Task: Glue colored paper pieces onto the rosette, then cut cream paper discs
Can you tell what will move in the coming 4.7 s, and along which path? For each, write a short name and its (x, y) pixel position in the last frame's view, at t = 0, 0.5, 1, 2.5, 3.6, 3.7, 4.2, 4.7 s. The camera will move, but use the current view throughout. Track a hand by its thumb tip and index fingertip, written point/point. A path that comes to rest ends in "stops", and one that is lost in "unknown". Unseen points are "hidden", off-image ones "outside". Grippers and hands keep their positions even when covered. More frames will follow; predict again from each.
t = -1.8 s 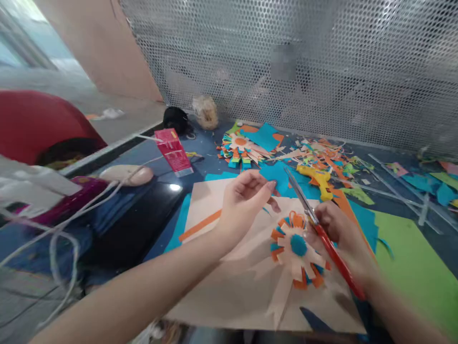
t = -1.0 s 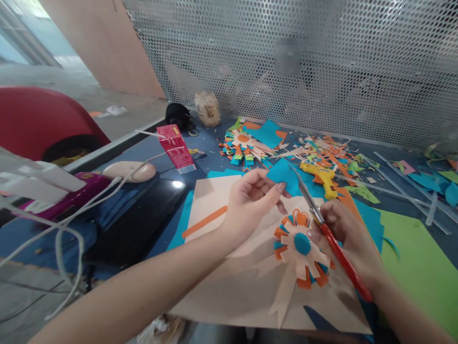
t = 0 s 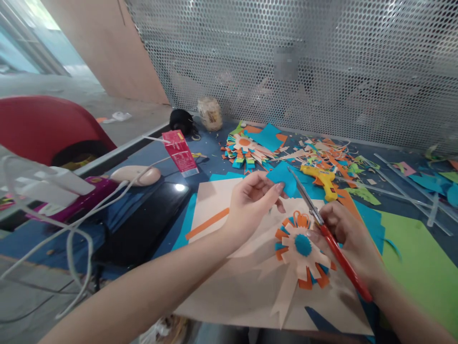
left hand: (286, 184)/(274, 192) (278, 179)/(273, 181) (287, 185)/(277, 190) (285, 180)/(278, 185) (278, 177)/(281, 167) (279, 177)/(282, 173) (280, 178)/(282, 178) (281, 182)/(283, 182)

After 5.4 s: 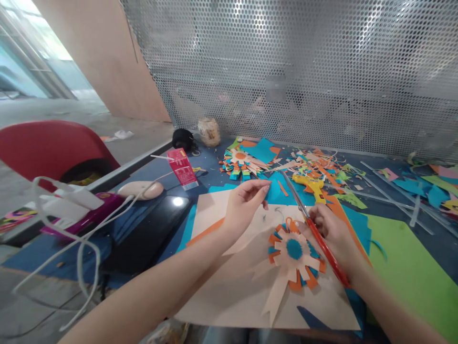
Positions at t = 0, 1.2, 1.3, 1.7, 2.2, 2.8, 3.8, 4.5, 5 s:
red-handled scissors: (309, 223) (317, 220) (315, 221) (310, 221) (313, 221) (323, 215) (322, 217) (316, 219) (309, 225)
blue paper disc: (275, 189) (277, 194) (279, 199) (283, 204) (288, 214) (296, 213) (294, 216) (291, 218) (291, 222)
left hand: (271, 187)/(271, 186) (280, 198)/(276, 189) (282, 201)/(275, 197) (287, 205)/(280, 207) (295, 219)/(275, 216) (286, 204)/(287, 214) (297, 223)/(285, 220) (292, 215)/(289, 212) (293, 218)/(286, 212)
right hand: (292, 225)/(309, 225) (298, 220)/(313, 216) (296, 220)/(312, 216) (295, 223)/(312, 218) (296, 224)/(311, 218) (302, 220)/(320, 212) (299, 221)/(317, 214) (298, 221)/(318, 216) (294, 226)/(310, 218)

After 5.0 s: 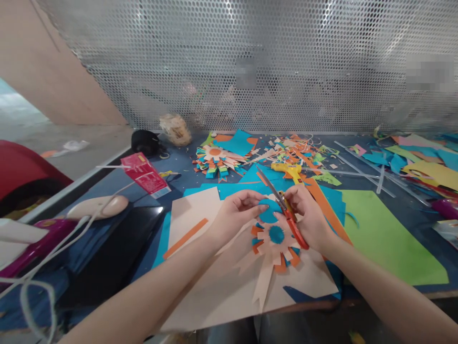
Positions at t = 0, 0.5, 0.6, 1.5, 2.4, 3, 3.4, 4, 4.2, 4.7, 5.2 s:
red-handled scissors: (286, 210) (300, 200) (300, 199) (308, 186) (308, 180) (307, 182) stops
blue paper disc: (269, 210) (268, 205) (268, 204) (283, 188) (287, 182) stops
left hand: (270, 207)/(265, 201) (262, 200)/(261, 192) (262, 199)/(260, 189) (256, 203)/(263, 194) (268, 201)/(269, 193) (267, 196)/(269, 191) (269, 193)/(269, 193) (261, 182)/(262, 177) (262, 183)/(266, 183) (273, 199)/(266, 190) (267, 188)/(264, 171)
right hand: (271, 214)/(287, 203) (277, 212)/(294, 196) (276, 211)/(294, 196) (288, 191)/(305, 184) (294, 184)/(309, 179) (292, 183)/(307, 179) (290, 185)/(306, 180) (288, 189)/(305, 183) (287, 190)/(304, 183) (289, 188)/(305, 181) (291, 187)/(307, 181)

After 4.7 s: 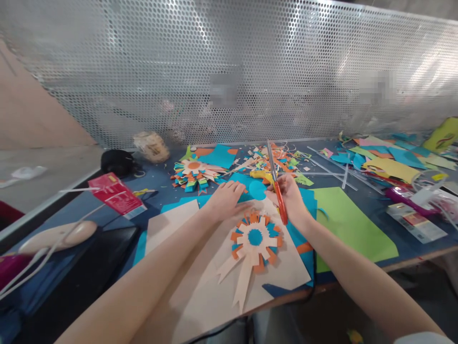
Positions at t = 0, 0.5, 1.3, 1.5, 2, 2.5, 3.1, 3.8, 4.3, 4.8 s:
red-handled scissors: (277, 186) (276, 185) (273, 189) (274, 186) (279, 184) (280, 184) (309, 169) (269, 176) (273, 199) (271, 208)
blue paper disc: (258, 189) (258, 189) (255, 192) (256, 191) (259, 188) (259, 186) (290, 163) (239, 187) (235, 193) (233, 195)
left hand: (252, 205)/(245, 196) (246, 195)/(243, 179) (247, 197)/(238, 175) (247, 197)/(241, 176) (238, 182)/(230, 172) (250, 177)/(244, 168) (276, 152)/(273, 149) (235, 186)/(232, 192) (235, 194)/(229, 202) (233, 197)/(226, 205)
right hand: (262, 192)/(277, 184) (263, 190)/(278, 184) (259, 195)/(274, 186) (261, 194)/(276, 186) (264, 190)/(279, 183) (267, 185)/(281, 181) (297, 167)/(308, 170) (253, 180)/(267, 178) (260, 210)/(271, 178) (260, 217)/(262, 184)

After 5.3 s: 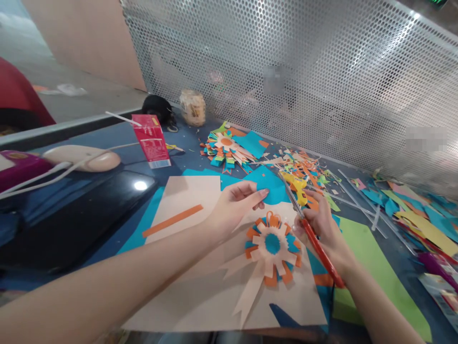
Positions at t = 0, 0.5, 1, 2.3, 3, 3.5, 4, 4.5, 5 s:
blue paper disc: (272, 190) (272, 190) (271, 188) (268, 187) (264, 183) stops
left hand: (274, 192)/(260, 199) (273, 194)/(260, 200) (272, 191)/(260, 196) (267, 186)/(256, 194) (257, 179)/(256, 174) (262, 182)/(260, 178) (257, 177)/(258, 173) (260, 180)/(260, 176) (272, 190)/(263, 181)
right hand: (290, 229)/(301, 193) (290, 225)/(299, 195) (290, 227)/(298, 196) (289, 228)/(295, 199) stops

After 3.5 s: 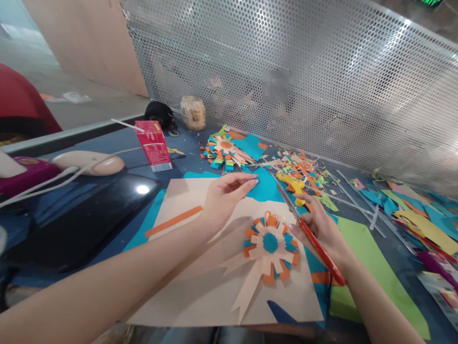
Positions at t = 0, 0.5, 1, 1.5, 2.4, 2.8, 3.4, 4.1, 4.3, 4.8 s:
left hand: (259, 182)/(257, 179) (254, 178)/(255, 174) (257, 180)/(258, 177) (268, 190)/(261, 182) (267, 192)/(254, 189) (260, 183)/(250, 182) (265, 187)/(252, 185) (262, 186)/(253, 185) stops

